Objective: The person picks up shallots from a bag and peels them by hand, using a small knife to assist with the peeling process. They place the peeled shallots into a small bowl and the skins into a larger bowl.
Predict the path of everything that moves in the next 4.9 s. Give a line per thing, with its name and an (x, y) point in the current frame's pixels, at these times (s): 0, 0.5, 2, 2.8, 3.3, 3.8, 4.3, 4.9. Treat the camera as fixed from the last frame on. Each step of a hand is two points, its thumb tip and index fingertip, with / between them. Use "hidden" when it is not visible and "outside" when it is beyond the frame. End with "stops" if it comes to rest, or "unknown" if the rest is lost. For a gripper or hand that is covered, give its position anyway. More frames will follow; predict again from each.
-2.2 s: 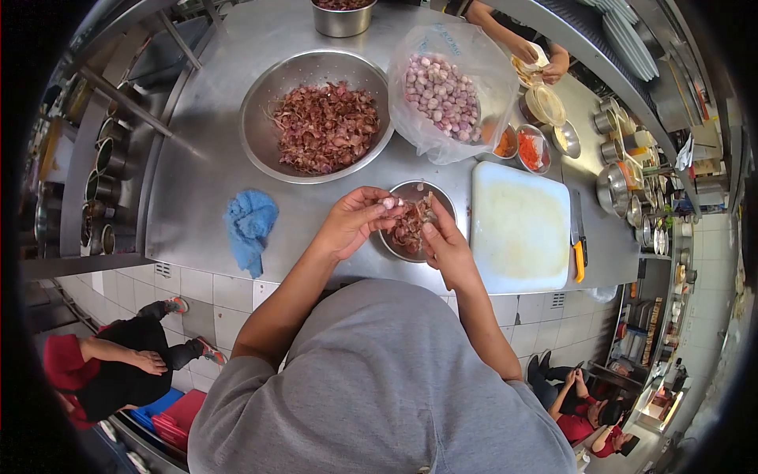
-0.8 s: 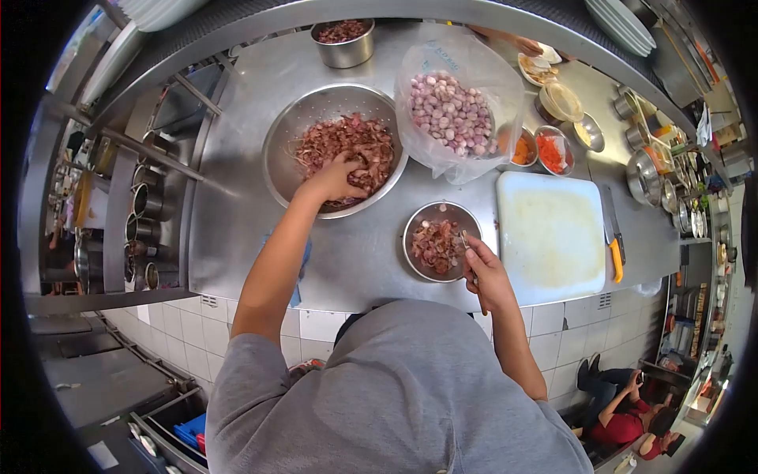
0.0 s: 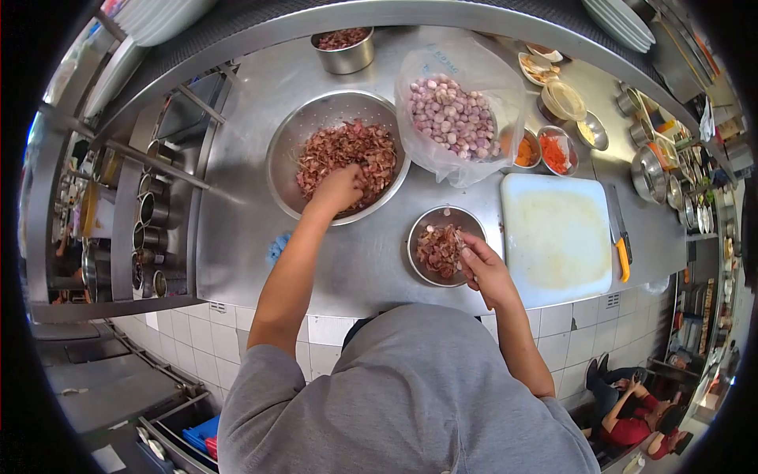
small wooden-handled paring knife: (471, 265) (460, 247) (479, 265) (476, 271) (468, 265) (468, 266) (459, 261) (466, 261)
small purple shallot: (355, 178) (413, 198) (444, 239) (457, 248) (452, 245) (450, 241) (446, 240) (451, 245)
left hand: (359, 191)/(357, 179) (406, 203)/(409, 193) (451, 241)/(452, 236) (456, 252)/(457, 241) (448, 249)/(448, 238) (446, 248)/(454, 238) (440, 242)/(444, 233) (445, 247)/(449, 238)
right hand: (464, 251)/(456, 238) (459, 255)/(454, 232) (478, 244)/(472, 236) (476, 249)/(470, 253) (464, 252)/(459, 253) (471, 244)/(463, 251) (458, 262)/(459, 234) (463, 251)/(458, 245)

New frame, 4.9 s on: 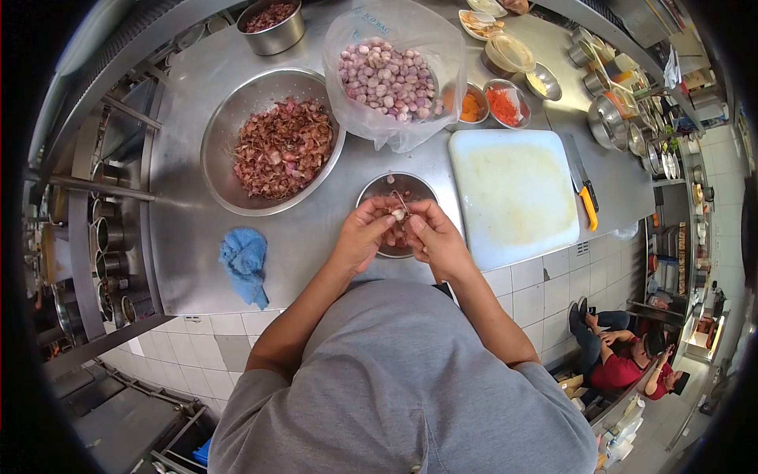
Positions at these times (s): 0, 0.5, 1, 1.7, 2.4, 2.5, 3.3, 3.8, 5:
small purple shallot: (398, 214) (384, 204) stops
left hand: (392, 218)/(395, 207) (379, 208)/(379, 196) (383, 208)/(382, 199) (383, 209)/(389, 192) (381, 210)/(392, 194) (381, 210)/(391, 193) (385, 213)/(386, 199) (378, 208)/(385, 195) (383, 211)/(382, 201)
right hand: (411, 220)/(406, 213) (409, 223)/(411, 197) (402, 229)/(398, 204) (411, 220)/(398, 204) (409, 225)/(397, 208) (411, 222)/(399, 205) (403, 230)/(395, 206) (416, 217)/(412, 197) (402, 227)/(396, 204)

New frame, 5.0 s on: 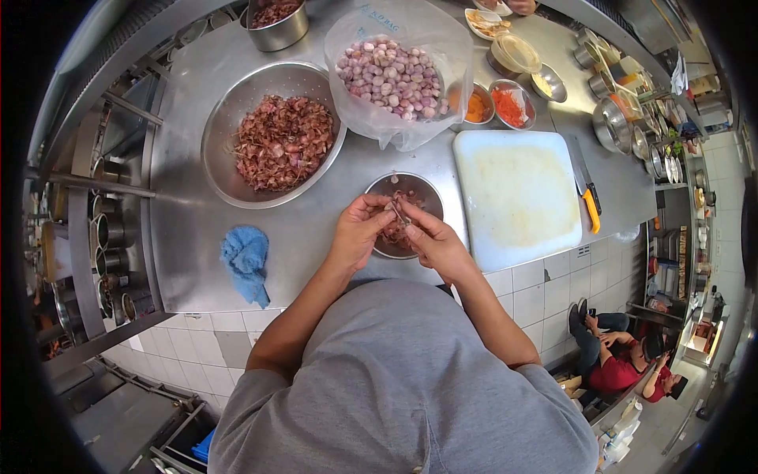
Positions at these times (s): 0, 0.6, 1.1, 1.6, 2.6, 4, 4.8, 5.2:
small wooden-handled paring knife: (409, 226) (412, 227) (425, 236) (409, 226) (435, 239) (435, 237) (408, 223) (426, 228)
small purple shallot: hidden hidden hidden hidden hidden (290, 154) (394, 204) (407, 205)
left hand: (387, 213)/(386, 202) (385, 209)/(388, 198) (388, 212)/(393, 200) (388, 216)/(391, 203) (389, 72)/(380, 53) (290, 135)/(296, 123) (388, 206)/(394, 194) (405, 210)/(410, 199)
right hand: (407, 229)/(400, 206) (415, 225)/(414, 197) (418, 224)/(410, 203) (408, 231)/(401, 206) (423, 221)/(420, 202) (428, 226)/(421, 204) (409, 230)/(407, 198) (419, 206)/(417, 204)

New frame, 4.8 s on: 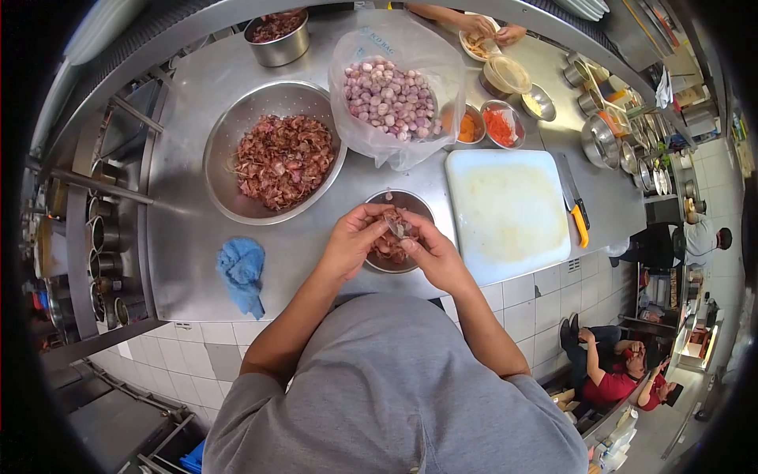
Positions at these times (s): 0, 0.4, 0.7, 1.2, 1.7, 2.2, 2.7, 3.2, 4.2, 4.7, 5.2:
small wooden-handled paring knife: (403, 237) (419, 242) (415, 237) (404, 238) (402, 238) (413, 236) (415, 244) (408, 229) (395, 237) stops
small purple shallot: (390, 219) (401, 220) (395, 214) (389, 212) (394, 221) (399, 221) (385, 216) (366, 213) (379, 216) (382, 219) (381, 222)
left hand: (384, 220)/(390, 209) (399, 225)/(404, 214) (389, 219)/(397, 208) (379, 215)/(388, 203) (391, 227)/(400, 210) (398, 228)/(407, 213) (386, 218)/(395, 208) (369, 217)/(370, 206) (375, 224)/(379, 207) (378, 222)/(380, 212) (378, 229)/(376, 217)
right hand: (403, 244)/(402, 214) (413, 221)/(411, 219) (415, 218)/(408, 221) (406, 237)/(403, 215) (402, 244)/(401, 219) (408, 227)/(404, 220) (410, 220)/(405, 220) (405, 231)/(403, 225) (396, 247)/(394, 218) stops

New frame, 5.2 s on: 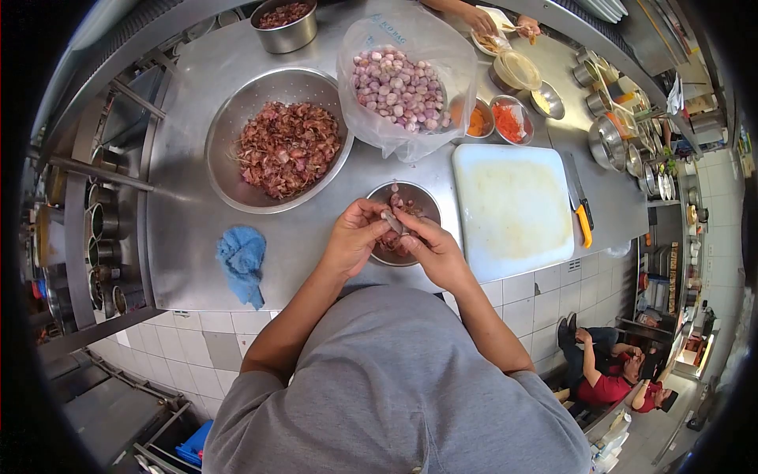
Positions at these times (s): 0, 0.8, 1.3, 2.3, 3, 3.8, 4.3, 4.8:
small wooden-handled paring knife: (402, 230) (401, 232) (418, 240) (409, 228) (407, 228) (411, 229) (422, 248) (424, 254)
left hand: (384, 222)/(383, 209) (380, 220)/(387, 207) (381, 220)/(390, 207) (376, 208)/(380, 199) (384, 213)/(384, 204) (383, 213)/(384, 202) (385, 137)/(379, 107) (293, 192)/(286, 168)
right hand: (401, 244)/(396, 213) (403, 245)/(395, 217) (412, 231)/(406, 209) (414, 229)/(417, 196) (403, 237)/(400, 207) (409, 232)/(402, 211) (414, 224)/(413, 206) (417, 232)/(410, 214)

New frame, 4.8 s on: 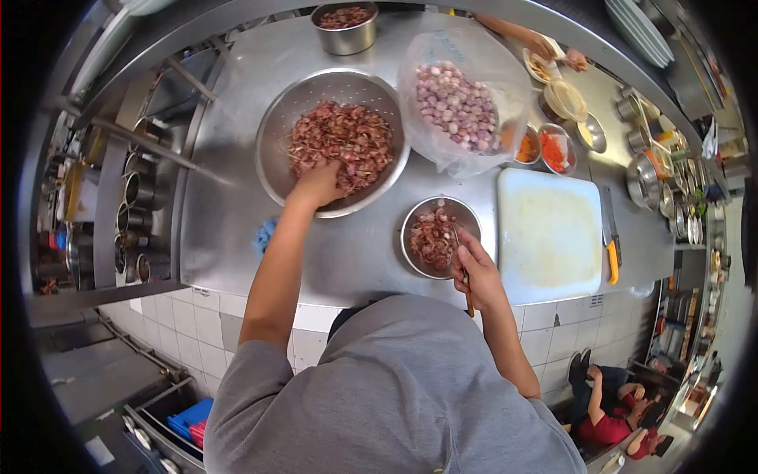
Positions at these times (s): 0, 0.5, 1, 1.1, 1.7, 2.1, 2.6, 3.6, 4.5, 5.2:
small wooden-handled paring knife: (463, 270) (464, 268) (458, 270) (460, 269) (445, 239) (447, 247) (449, 251) (460, 258) (450, 243) (453, 242)
small purple shallot: hidden hidden hidden (344, 165) (431, 214) (439, 233) (440, 232) (446, 231) (440, 232) (430, 220)
left hand: (342, 192)/(337, 168) (325, 135)/(321, 133) (345, 180)/(348, 168) (343, 177)/(347, 163) (423, 221)/(432, 202) (434, 233)/(434, 225) (433, 236)/(437, 227) (438, 228)/(444, 221) (436, 238)/(441, 225) (426, 222)/(432, 211)
right hand: (461, 248)/(455, 230) (461, 248)/(454, 228) (451, 252)/(444, 233) (453, 250)/(447, 231) (446, 244)/(446, 211) (448, 256)/(446, 232) (450, 253)/(449, 236) (459, 239)/(457, 236) (449, 252)/(448, 231) (452, 246)/(453, 218)

